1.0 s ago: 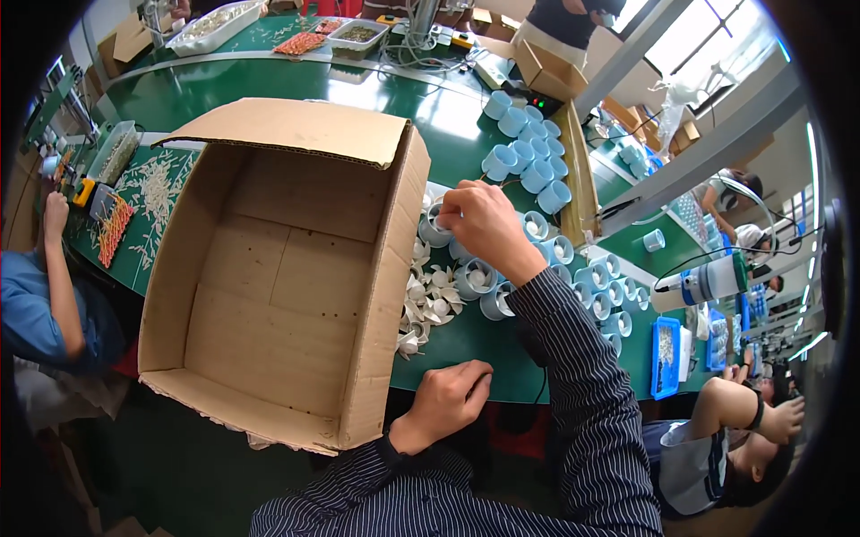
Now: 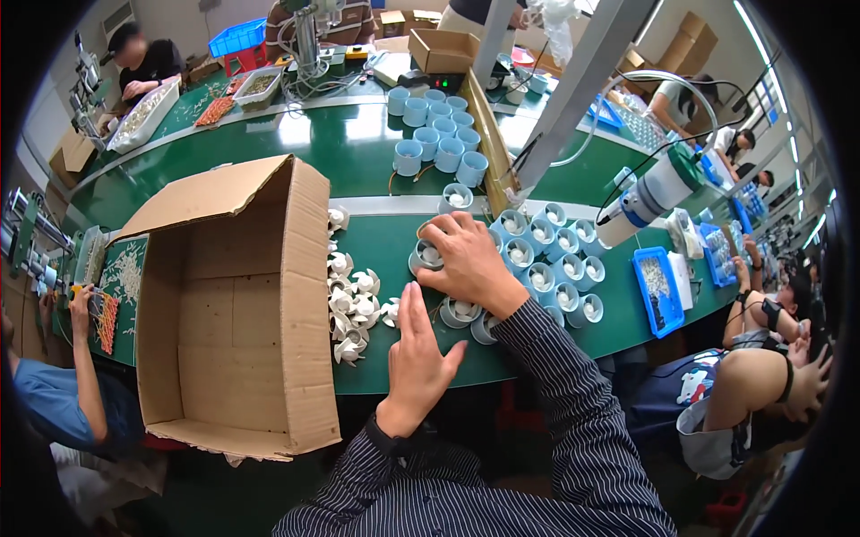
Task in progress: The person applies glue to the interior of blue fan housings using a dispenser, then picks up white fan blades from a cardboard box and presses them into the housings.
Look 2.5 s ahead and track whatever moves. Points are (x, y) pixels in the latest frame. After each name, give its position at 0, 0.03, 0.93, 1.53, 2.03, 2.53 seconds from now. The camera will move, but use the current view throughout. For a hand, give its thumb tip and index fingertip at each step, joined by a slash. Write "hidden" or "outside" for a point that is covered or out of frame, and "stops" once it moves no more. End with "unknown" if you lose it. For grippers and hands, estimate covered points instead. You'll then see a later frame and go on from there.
blue fan housing: (433, 235) (435, 236) (475, 253) (513, 227) stops
blue fan housing: (429, 259) (431, 261) (471, 282) (551, 279) (580, 281) (580, 281)
blue fan housing: (460, 311) (460, 311) (460, 311) (555, 311) (593, 309) (593, 309)
blue fan housing: (488, 328) (488, 328) (488, 328) (584, 326) (617, 311) (617, 311)
blue fan housing: hidden hidden (495, 285) (551, 255) (576, 251) (576, 251)
blue fan housing: hidden hidden (540, 318) (589, 297) (614, 283) (614, 283)
blue fan housing: (551, 317) (551, 317) (551, 317) (608, 327) (636, 307) (636, 307)
blue fan housing: hidden hidden (527, 287) (571, 275) (598, 266) (598, 266)
blue fan housing: (539, 279) (539, 279) (539, 279) (587, 270) (613, 256) (613, 256)
blue fan housing: (563, 298) (563, 298) (563, 298) (615, 298) (634, 281) (634, 281)
blue fan housing: (587, 310) (587, 310) (587, 310) (643, 304) hidden hidden
blue fan housing: (590, 273) (590, 273) (590, 273) (631, 280) (642, 265) (642, 265)
blue fan housing: (568, 268) (568, 268) (568, 268) (617, 265) (627, 247) (627, 247)
blue fan housing: (519, 255) (519, 255) (519, 255) (559, 248) hidden hidden
blue fan housing: (492, 242) (492, 242) (492, 242) (565, 223) (584, 218) (584, 218)
blue fan housing: (511, 226) (511, 226) (511, 226) (565, 200) (592, 194) (592, 194)
blue fan housing: (564, 243) (564, 243) (564, 243) (613, 242) hidden hidden
left hand: (460, 343)/(417, 284) (462, 341)/(417, 279) (484, 348)/(474, 258) (559, 332)/(553, 260) (552, 337)/(547, 275) (425, 334)/(398, 299)
right hand: (422, 266)/(429, 234) (426, 270)/(432, 237) (518, 376)/(588, 336) (567, 337)/(630, 314) (596, 339)/(634, 325) (523, 345)/(528, 331)

